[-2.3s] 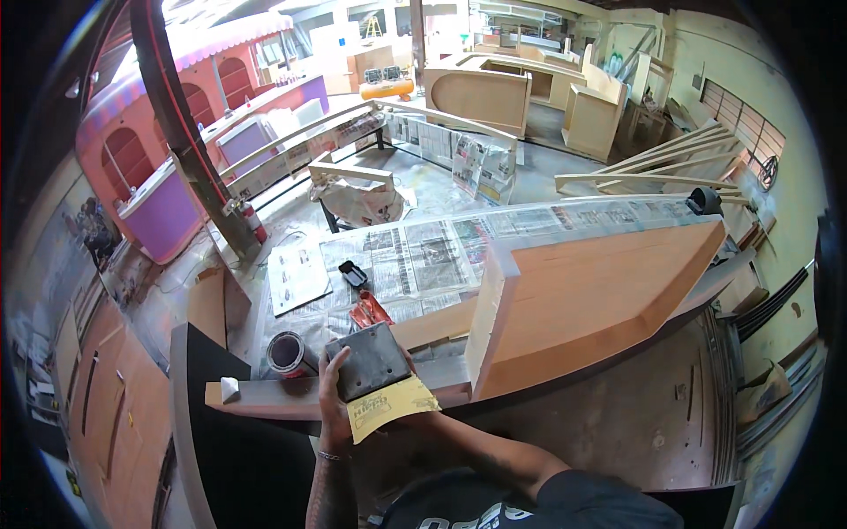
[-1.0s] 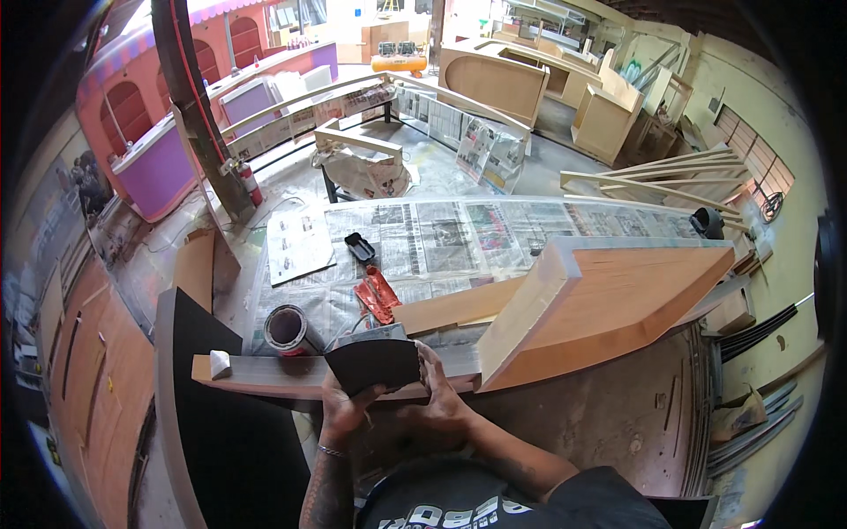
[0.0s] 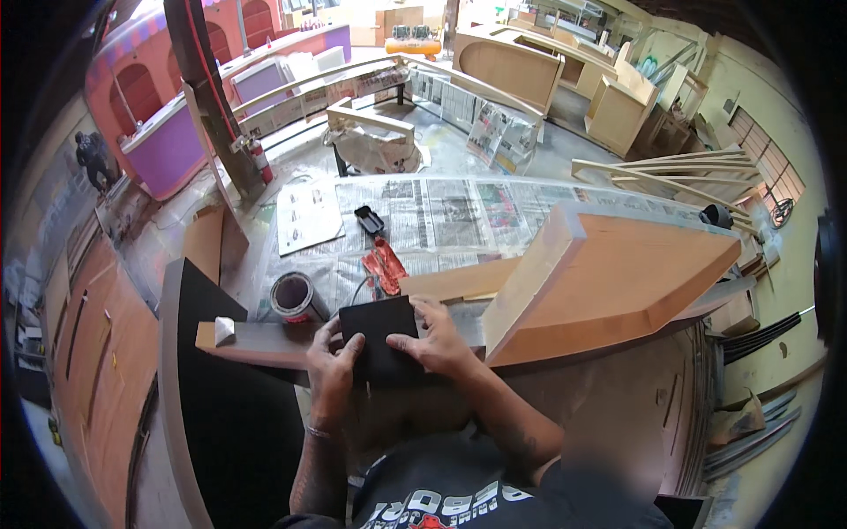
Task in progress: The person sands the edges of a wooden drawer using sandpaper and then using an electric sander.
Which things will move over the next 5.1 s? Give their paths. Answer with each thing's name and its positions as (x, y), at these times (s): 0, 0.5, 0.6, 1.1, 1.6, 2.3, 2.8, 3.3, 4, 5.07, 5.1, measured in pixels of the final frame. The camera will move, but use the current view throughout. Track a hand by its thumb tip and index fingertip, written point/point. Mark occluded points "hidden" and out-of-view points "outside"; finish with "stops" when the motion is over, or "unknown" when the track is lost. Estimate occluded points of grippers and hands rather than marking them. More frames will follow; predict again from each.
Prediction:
orange and grey electric palm sander: (380, 331) (381, 309) (377, 302) (376, 292) (380, 296) (381, 296) (381, 302) (380, 295) (379, 292) (380, 299) (380, 299)
black sandpaper sheet with yellow backing: (381, 340) (382, 318) (379, 312) (382, 325) (383, 330) (387, 330) (385, 335) (385, 330) (385, 326) (389, 332) (388, 333)
left hand: (361, 333)/(346, 313) (360, 309)/(347, 291) (359, 307)/(348, 288) (362, 326)/(348, 312) (368, 335)/(355, 322) (359, 328)/(357, 321) (360, 334)/(354, 319) (361, 328)/(366, 314) (368, 328)/(367, 308) (374, 336)/(376, 322) (374, 336)/(375, 322)
right hand: (398, 329)/(405, 299) (395, 302)/(396, 287) (392, 298)/(394, 280) (398, 319)/(402, 303) (401, 328)/(404, 311) (408, 325)/(409, 314) (407, 319)/(408, 312) (402, 323)/(398, 310) (399, 324)/(396, 303) (406, 331)/(401, 315) (406, 331)/(401, 315)

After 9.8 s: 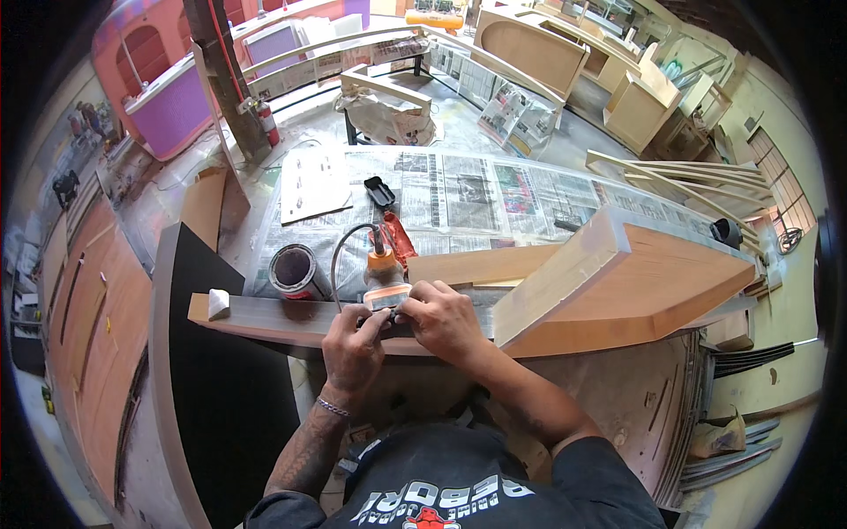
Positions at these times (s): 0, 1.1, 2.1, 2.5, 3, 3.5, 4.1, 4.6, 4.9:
right hand: (409, 312)/(406, 308) (426, 287)/(419, 282) (417, 306)/(418, 300) (417, 295)/(420, 291) (414, 298)/(404, 295) (404, 307)/(405, 301) (405, 294)/(396, 284) (404, 291)/(393, 287) (404, 297)/(394, 293)

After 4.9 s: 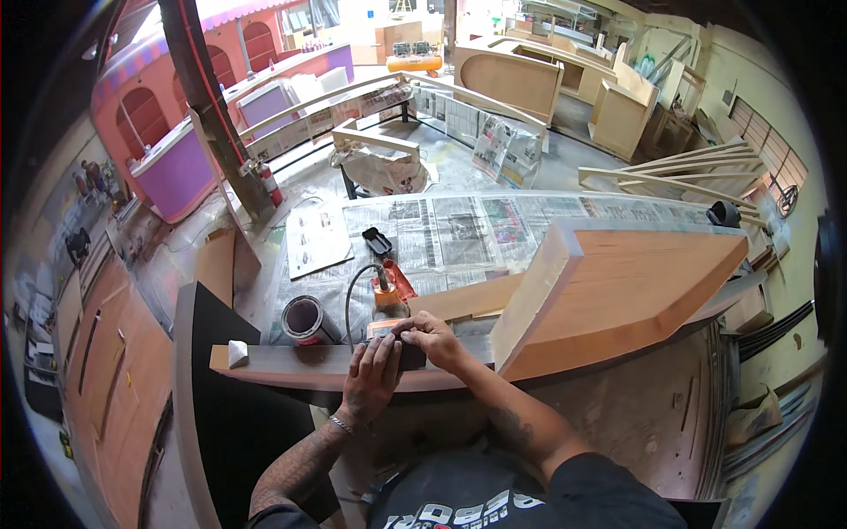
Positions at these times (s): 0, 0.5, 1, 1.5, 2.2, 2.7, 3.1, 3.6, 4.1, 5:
orange and grey electric palm sander: (389, 317) (388, 320) (389, 325) (388, 327) (391, 324) (388, 325) (385, 330) (384, 417) (449, 481) (580, 480)
black sandpaper sheet with yellow backing: (410, 354) (399, 355) (396, 358) (394, 361) (397, 358) (394, 356) (387, 354) (381, 437) (430, 481) (559, 472)
left hand: (397, 365)/(396, 340) (385, 357)/(379, 339) (372, 350)/(370, 342) (372, 353)/(370, 344) (375, 349)/(372, 342) (382, 351)/(373, 341) (394, 358)/(366, 342) (413, 445)/(356, 432) (413, 471)/(427, 454) (537, 494)/(530, 470)
right hand: (405, 332)/(396, 330) (402, 332)/(395, 329) (406, 336)/(411, 319) (408, 337)/(416, 324) (408, 337)/(421, 327) (407, 335)/(423, 337) (400, 337)/(412, 328) (386, 427)/(386, 400) (462, 476)/(447, 424) (588, 489)/(609, 466)

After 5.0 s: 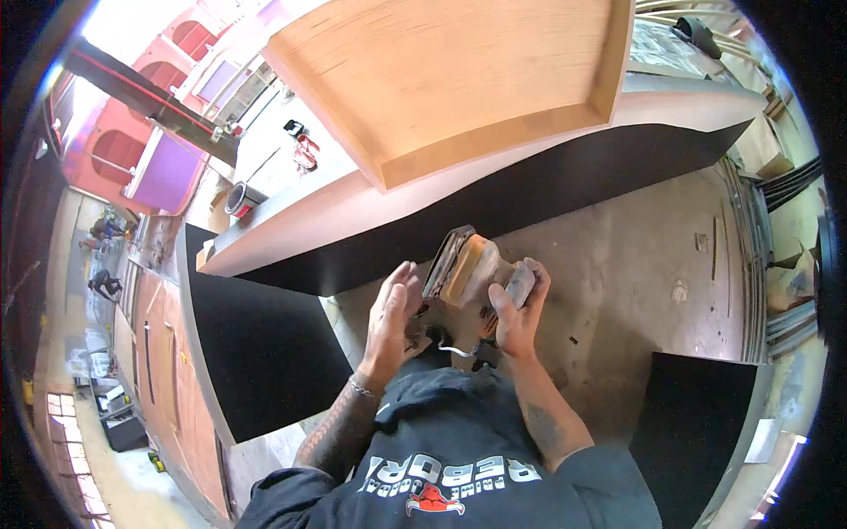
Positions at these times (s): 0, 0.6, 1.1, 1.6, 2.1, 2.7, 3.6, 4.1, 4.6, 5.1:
orange and grey electric palm sander: (479, 274) (474, 265) (452, 237) (399, 226) (412, 236) (409, 235) (424, 235) (406, 220) (399, 215) (392, 209)
black sandpaper sheet with yellow backing: (441, 261) (441, 251) (432, 212) (391, 200) (408, 206) (400, 210) (417, 209) (396, 193) (388, 183) (377, 170)
left hand: (394, 279)/(411, 263) (450, 268)/(430, 227) (372, 190)/(354, 158) (344, 11)/outside (356, 13)/(351, 13) (371, 14)/(363, 11) outside (359, 12)/(336, 10) (377, 28)/(358, 19) (400, 46)/(380, 37)
right hand: (491, 286)/(528, 259) (495, 262)/(510, 246) (475, 230)/(468, 234) (412, 224)/(442, 237) (423, 231)/(440, 239) (419, 236)/(444, 243) (403, 244)/(428, 242) (404, 231)/(431, 228) (401, 226)/(433, 220) (388, 224)/(428, 211)

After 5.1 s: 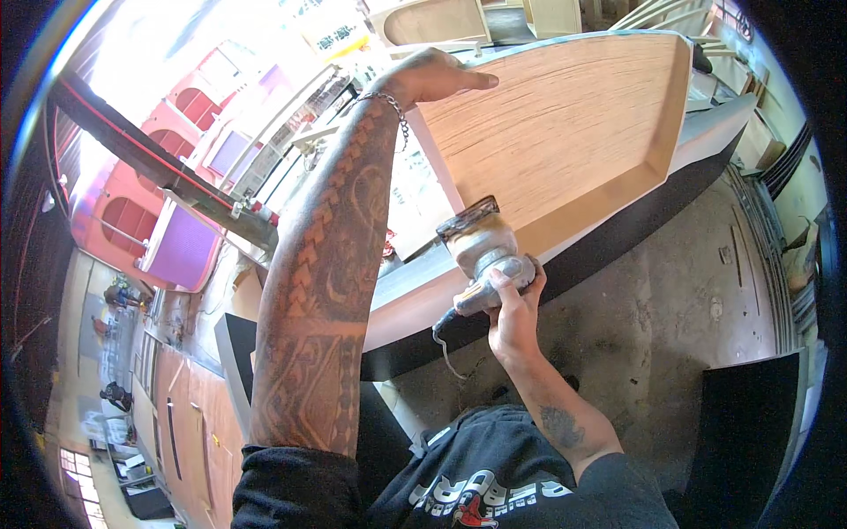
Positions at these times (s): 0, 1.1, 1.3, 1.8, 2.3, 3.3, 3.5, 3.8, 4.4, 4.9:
orange and grey electric palm sander: (487, 255) (495, 264) (496, 253) (510, 256) (511, 240) (503, 226) (511, 226) (507, 223) (511, 251) (502, 276)
black sandpaper sheet with yellow backing: (466, 216) (477, 226) (478, 216) (493, 216) (491, 197) (481, 179) (489, 178) (485, 175) (491, 205) (487, 242)
left hand: (492, 82)/(453, 77) (503, 101)/(481, 100) (506, 113)/(486, 110) (518, 128)/(496, 131) (518, 116)/(498, 126) (513, 105)/(493, 115) (517, 102)/(495, 108) (514, 101)/(493, 110) (510, 96)/(489, 102) (507, 89)/(486, 104)
right hand: (491, 269)/(518, 253) (504, 282)/(538, 261) (503, 276)/(540, 252) (511, 282)/(552, 245) (510, 263)/(558, 226) (506, 254)/(558, 217) (509, 254)/(558, 217) (503, 249)/(558, 214) (507, 274)/(547, 245) (506, 297)/(533, 277)

